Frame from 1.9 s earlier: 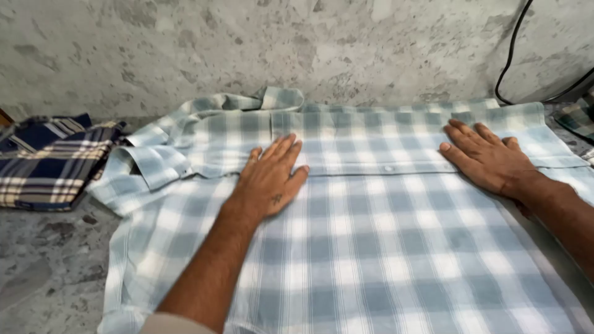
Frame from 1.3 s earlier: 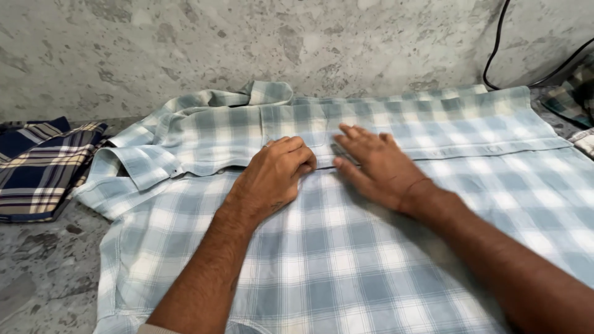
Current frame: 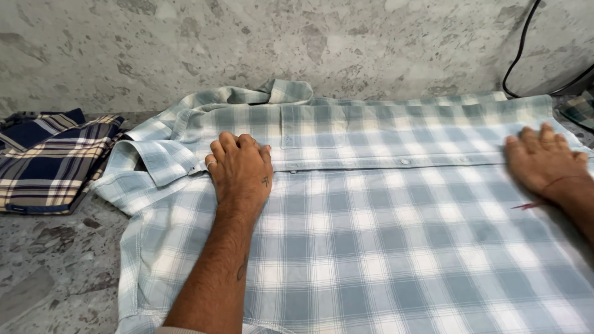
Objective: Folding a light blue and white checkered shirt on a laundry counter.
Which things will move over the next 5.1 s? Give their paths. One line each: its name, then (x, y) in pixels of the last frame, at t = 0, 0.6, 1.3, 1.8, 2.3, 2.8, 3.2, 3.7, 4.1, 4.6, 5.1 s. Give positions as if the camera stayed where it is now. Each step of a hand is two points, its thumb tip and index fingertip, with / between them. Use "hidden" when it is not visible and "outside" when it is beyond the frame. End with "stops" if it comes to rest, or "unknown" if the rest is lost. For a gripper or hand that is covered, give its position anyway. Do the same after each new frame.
light blue and white checkered shirt: (357, 206) (355, 203) (343, 197) (347, 200) (345, 200) (346, 202) (347, 199) (345, 201) stops
left hand: (269, 149)/(250, 150) (334, 176)/(331, 161) (336, 165)/(329, 161) (336, 165)/(330, 167) (333, 156)/(333, 162) (334, 156)/(332, 161) (335, 156)/(333, 158) (340, 159)/(333, 160) (341, 161)/(332, 160) stops
right hand: (509, 140)/(529, 124) (402, 137)/(399, 122) (342, 164)/(345, 157) (347, 161)/(346, 158) (342, 167)/(349, 163) (341, 171)/(351, 168) (344, 167)/(354, 167) (345, 167)/(355, 169) (344, 169)/(351, 154) (344, 171)/(353, 163) (344, 170)/(350, 160)

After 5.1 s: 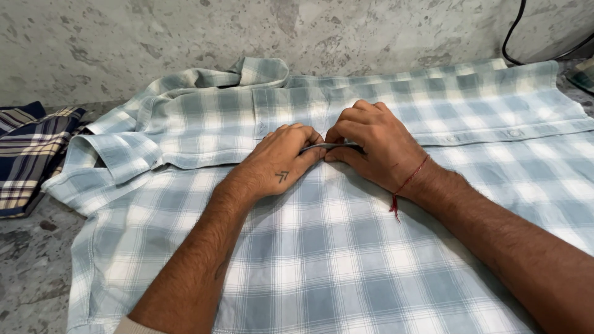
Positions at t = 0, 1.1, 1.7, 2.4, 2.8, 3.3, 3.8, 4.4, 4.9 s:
left hand: (326, 153)/(315, 151) (322, 158)/(311, 152) (324, 152)/(311, 144) (320, 156)/(312, 149) (317, 157)/(315, 150) (315, 159)/(314, 149) (312, 164)/(304, 164) (299, 167)/(304, 159) (281, 161)/(293, 158)
right hand: (328, 158)/(334, 147) (327, 158)/(336, 151) (328, 155)/(339, 147) (332, 157)/(341, 152) (331, 154)/(340, 150) (344, 145)/(335, 153) (328, 152)/(327, 143) stops

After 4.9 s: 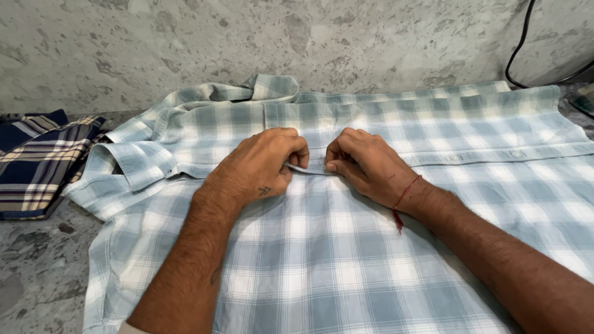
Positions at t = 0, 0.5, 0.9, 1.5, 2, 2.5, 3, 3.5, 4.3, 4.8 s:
light blue and white checkered shirt: (339, 206) (343, 208) (342, 207) (342, 209) (335, 216) stops
left hand: (284, 172)/(296, 169) (266, 171)/(282, 171) (231, 177)/(252, 173) (229, 183)/(223, 166) (224, 187)/(220, 176) (255, 187)/(251, 183) (254, 184)/(252, 180) (259, 187)/(253, 186) (254, 187)/(251, 168) (256, 187)/(256, 182)
right hand: (327, 167)/(333, 165) (412, 124)/(427, 108) (533, 147)/(531, 127) (486, 130)/(488, 121) (261, 177)/(260, 173) (263, 174)/(263, 169) (263, 175)/(257, 169) (267, 180)/(261, 166) (263, 183)/(260, 165) (265, 178)/(252, 131)

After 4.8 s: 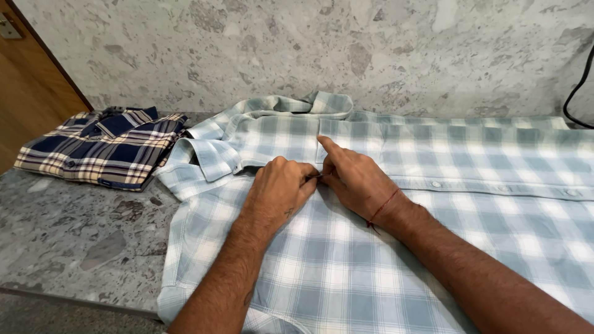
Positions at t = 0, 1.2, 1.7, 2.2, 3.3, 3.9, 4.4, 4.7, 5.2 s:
light blue and white checkered shirt: (388, 221) (389, 220) (389, 221) (387, 220) (384, 225) (381, 219) (386, 222) (373, 211) (371, 208)
left hand: (316, 183)/(315, 179) (323, 179)/(314, 172) (321, 183)/(318, 177) (317, 186)/(313, 181) (320, 187)/(309, 157) (305, 187)/(279, 155) (234, 177)/(221, 169) (254, 180)/(238, 167) (258, 171)/(252, 170)
right hand: (325, 177)/(320, 134) (332, 171)/(327, 170) (326, 177)/(326, 173) (328, 174)/(323, 175) (340, 169)/(359, 142) (582, 183)/(584, 161) (523, 156)/(523, 145) (301, 179)/(298, 168) (268, 160)/(270, 158)

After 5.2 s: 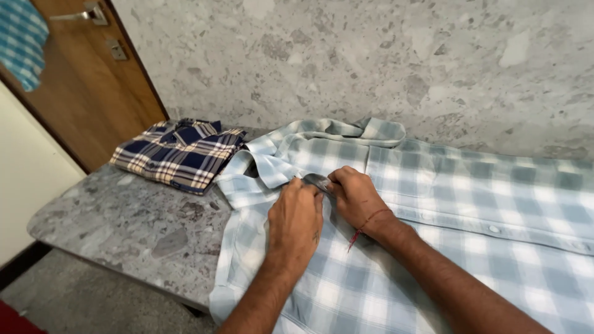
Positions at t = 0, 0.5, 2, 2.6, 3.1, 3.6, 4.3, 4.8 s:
right hand: (329, 185)/(330, 183) (324, 196)/(329, 189) (321, 196)/(326, 191) (324, 192)/(334, 194) (332, 190)/(330, 192) (327, 190)/(324, 184) stops

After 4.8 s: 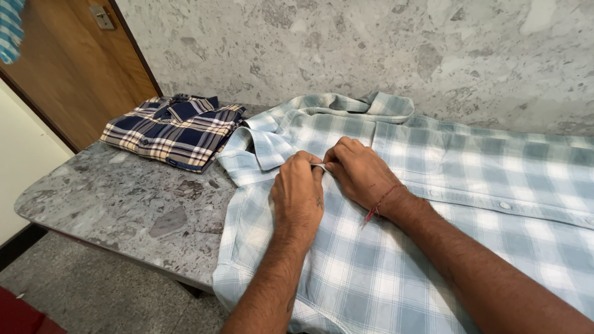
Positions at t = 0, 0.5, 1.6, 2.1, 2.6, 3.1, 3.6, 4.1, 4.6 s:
light blue and white checkered shirt: (438, 226) (438, 226) (419, 219) stops
left hand: (320, 168)/(314, 164) (295, 172)/(297, 164) (275, 177)/(245, 125) (278, 160)/(278, 155) (284, 159)/(282, 159) (282, 155)/(282, 158) (281, 157)/(274, 147) (283, 155)/(274, 142) (284, 154)/(275, 132)
right hand: (328, 168)/(329, 162) (328, 173)/(322, 166) (286, 167)/(283, 161) (286, 159)/(291, 155) (293, 157)/(297, 151) (289, 158)/(296, 153) (283, 159)/(287, 152) stops

